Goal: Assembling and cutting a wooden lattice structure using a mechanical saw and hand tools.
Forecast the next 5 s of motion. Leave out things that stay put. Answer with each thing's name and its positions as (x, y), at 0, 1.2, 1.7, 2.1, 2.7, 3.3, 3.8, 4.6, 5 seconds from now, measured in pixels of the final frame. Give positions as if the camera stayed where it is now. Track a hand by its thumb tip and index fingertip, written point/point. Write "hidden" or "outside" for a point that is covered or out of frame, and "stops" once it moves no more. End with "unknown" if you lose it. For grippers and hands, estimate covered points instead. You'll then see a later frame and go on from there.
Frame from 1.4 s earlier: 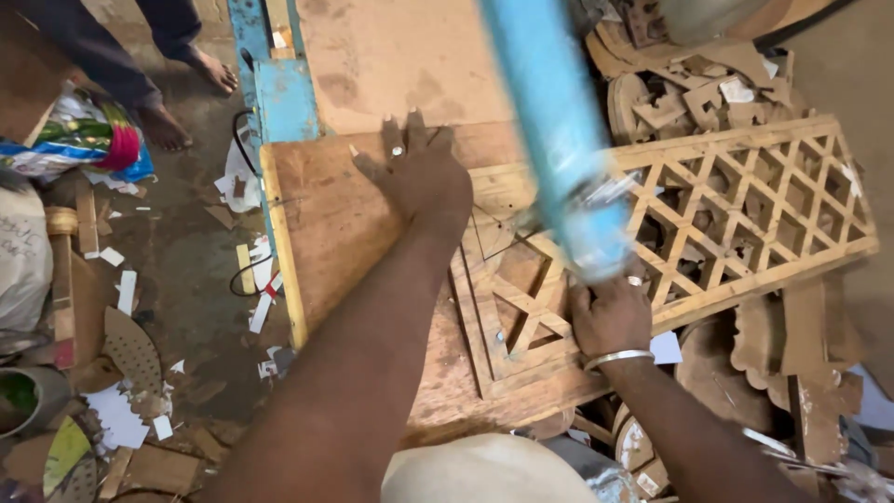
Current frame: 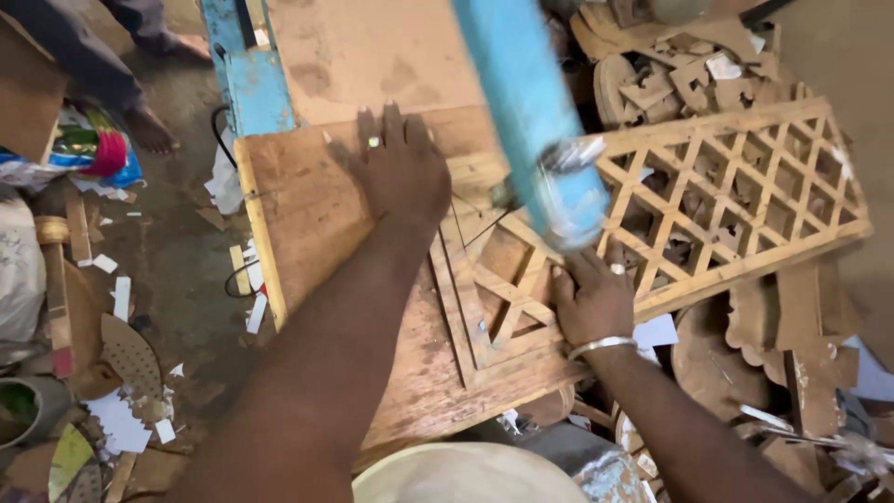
wooden lattice panel: (654, 226) (634, 254) (632, 257) (633, 256) (616, 272) (603, 279) (605, 288) (600, 301) (594, 284)
left hand: (428, 142)/(415, 124) (428, 138)/(411, 111) (426, 134)/(412, 108) (427, 135)/(412, 110) (429, 141)/(418, 110) (435, 139)/(424, 108) (433, 139)/(424, 110) (422, 130)/(413, 96) (411, 254)/(388, 211)
right hand: (561, 271)/(565, 263) (542, 294)/(558, 269) (539, 291)/(558, 261) (539, 291)/(559, 253) (529, 317)/(551, 279) (519, 325)/(543, 283) (516, 335)/(548, 288) (526, 156)/(492, 148) (531, 144)/(476, 146)

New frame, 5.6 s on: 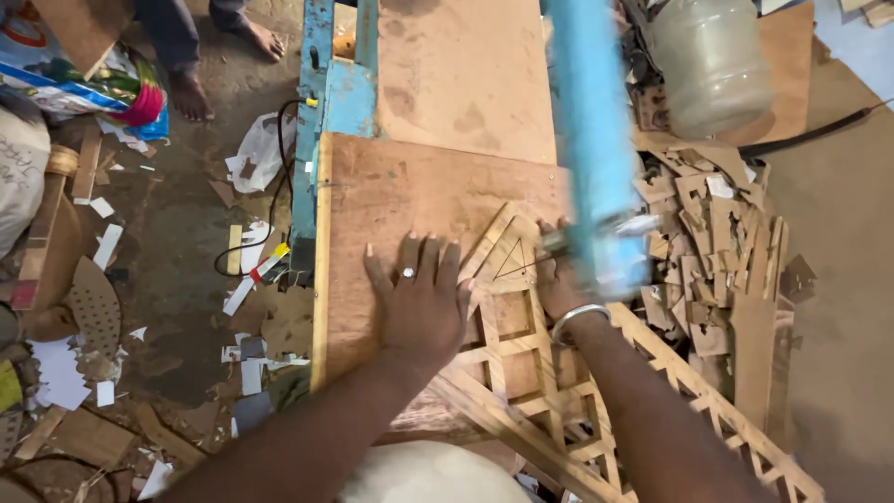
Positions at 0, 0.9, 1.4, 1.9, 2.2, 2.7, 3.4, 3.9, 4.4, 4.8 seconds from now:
wooden lattice panel: (594, 405) (562, 441) (551, 432) (517, 448) (455, 460) (388, 471) (372, 443) (343, 404) (340, 374) (340, 353)
left hand: (465, 286)/(450, 245) (455, 264)/(448, 226) (450, 252)/(437, 211) (468, 247)/(466, 210) (466, 238)/(475, 201) (479, 235)/(490, 207) (474, 225)/(479, 201) (489, 211)/(502, 191) (496, 204)/(504, 191) (503, 199)/(511, 187)
right hand: (546, 262)/(546, 222) (552, 298)/(560, 275) (556, 301)/(563, 280) (556, 330)/(571, 299) (537, 353)/(563, 322) (499, 391)/(534, 375) (498, 386)/(533, 375) (476, 384)/(514, 381) (460, 374)/(504, 385) (454, 353)/(506, 365)

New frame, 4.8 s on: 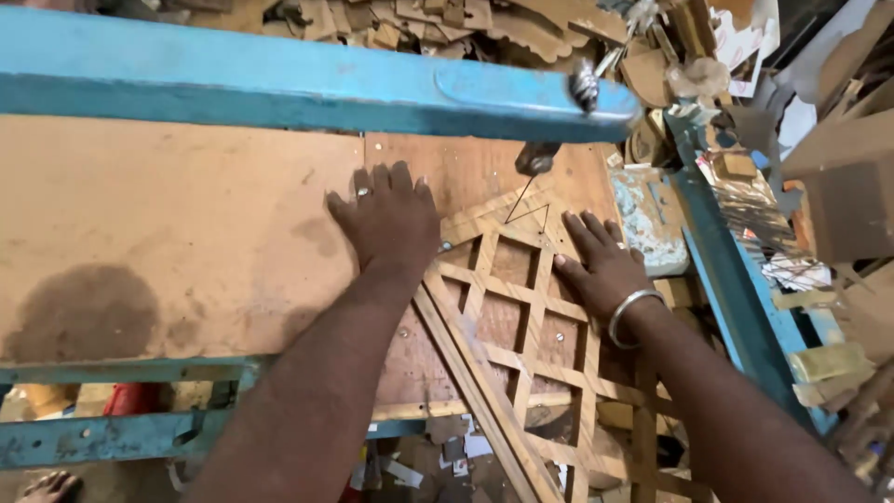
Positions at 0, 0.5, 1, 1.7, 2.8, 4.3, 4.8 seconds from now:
wooden lattice panel: (556, 369) (558, 369) (560, 370) (573, 359) (574, 358) (590, 332) (589, 331)
right hand: (556, 265)/(567, 218) (554, 265)/(565, 218) (555, 262)/(567, 214) (558, 253)/(557, 202) (558, 254)/(551, 201) (558, 232)/(544, 181) (554, 231)/(542, 181)

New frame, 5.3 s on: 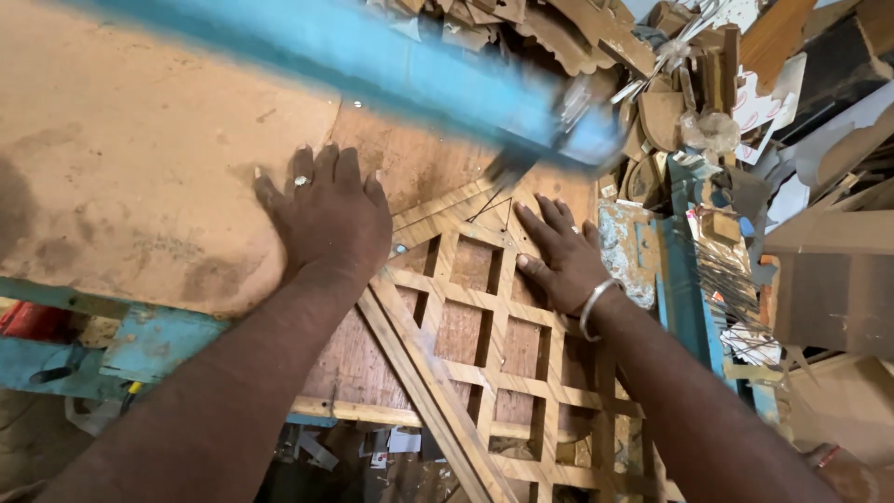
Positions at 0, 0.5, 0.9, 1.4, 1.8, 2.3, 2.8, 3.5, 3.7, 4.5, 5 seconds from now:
wooden lattice panel: (527, 380) (535, 370) (526, 360) (514, 362) (528, 359) (531, 356) (534, 354) stops
left hand: (371, 185)/(347, 151) (372, 180)/(349, 150) (375, 185)/(345, 149) (371, 183)/(342, 148) (371, 187)/(341, 152) (366, 193)/(337, 169) (361, 192)/(329, 165) (364, 195)/(331, 165) (362, 195)/(330, 165) stops
right hand: (516, 261)/(517, 204) (524, 253)/(523, 195) (515, 246)/(518, 192) (513, 249)/(514, 193) (513, 242)/(511, 185) (514, 241)/(508, 184) (514, 237)/(507, 179) stops

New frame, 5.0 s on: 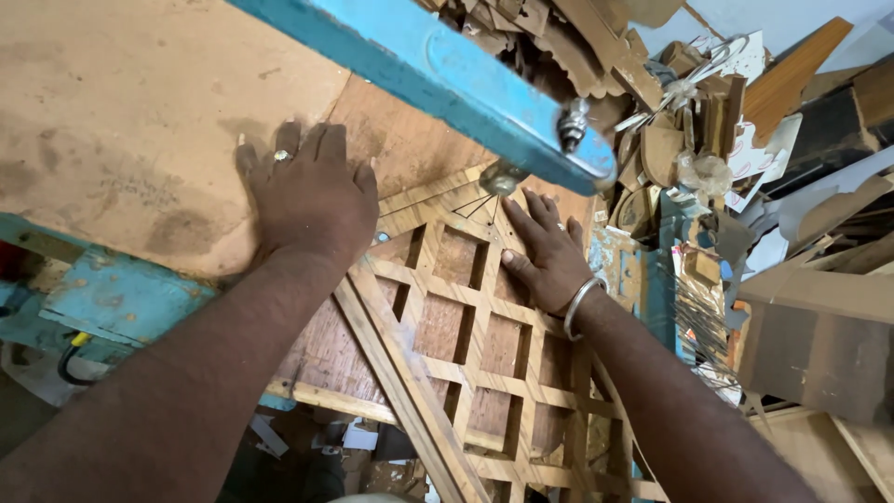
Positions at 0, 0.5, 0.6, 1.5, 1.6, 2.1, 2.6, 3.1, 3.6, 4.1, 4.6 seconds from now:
left hand: (362, 172)/(331, 130) (361, 169)/(333, 134) (360, 168)/(333, 134) (353, 168)/(324, 129) (354, 168)/(324, 128) (358, 162)/(326, 124) (360, 159)/(330, 120) (356, 158)/(328, 119) (358, 159)/(330, 119) (360, 154)/(330, 115) (355, 149)/(329, 109)

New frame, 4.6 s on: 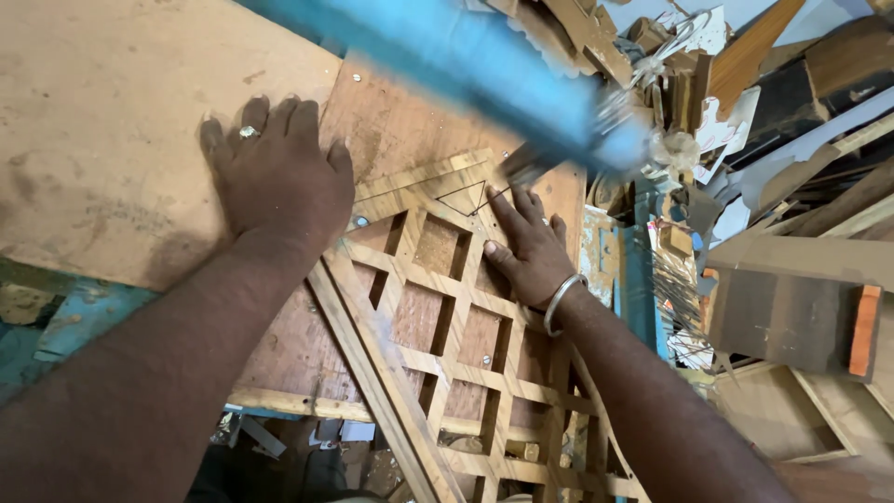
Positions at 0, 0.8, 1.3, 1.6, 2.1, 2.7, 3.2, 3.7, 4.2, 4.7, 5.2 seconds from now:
wooden lattice panel: (479, 374) (479, 374) (472, 372) (468, 369) (467, 374) (453, 386) (425, 384) (400, 394) (388, 418) (367, 433) (378, 427)
left hand: (334, 151)/(302, 108) (339, 148)/(304, 104) (335, 143)/(302, 100) (339, 139)/(305, 95) (343, 138)/(312, 92) (420, 229)/(406, 160) (447, 294)/(417, 202) (435, 302)/(415, 204) (425, 296)/(420, 210) (411, 281)/(422, 221) (427, 258)/(428, 205)
right hand: (482, 247)/(492, 189) (481, 247)/(493, 190) (482, 246)/(494, 188) (483, 244)/(493, 187) (483, 247)/(495, 191) (475, 238)/(488, 185) (454, 240)/(471, 188) (444, 249)/(466, 199) (479, 423)/(500, 381) (457, 474)/(471, 443) (465, 463)/(480, 438)

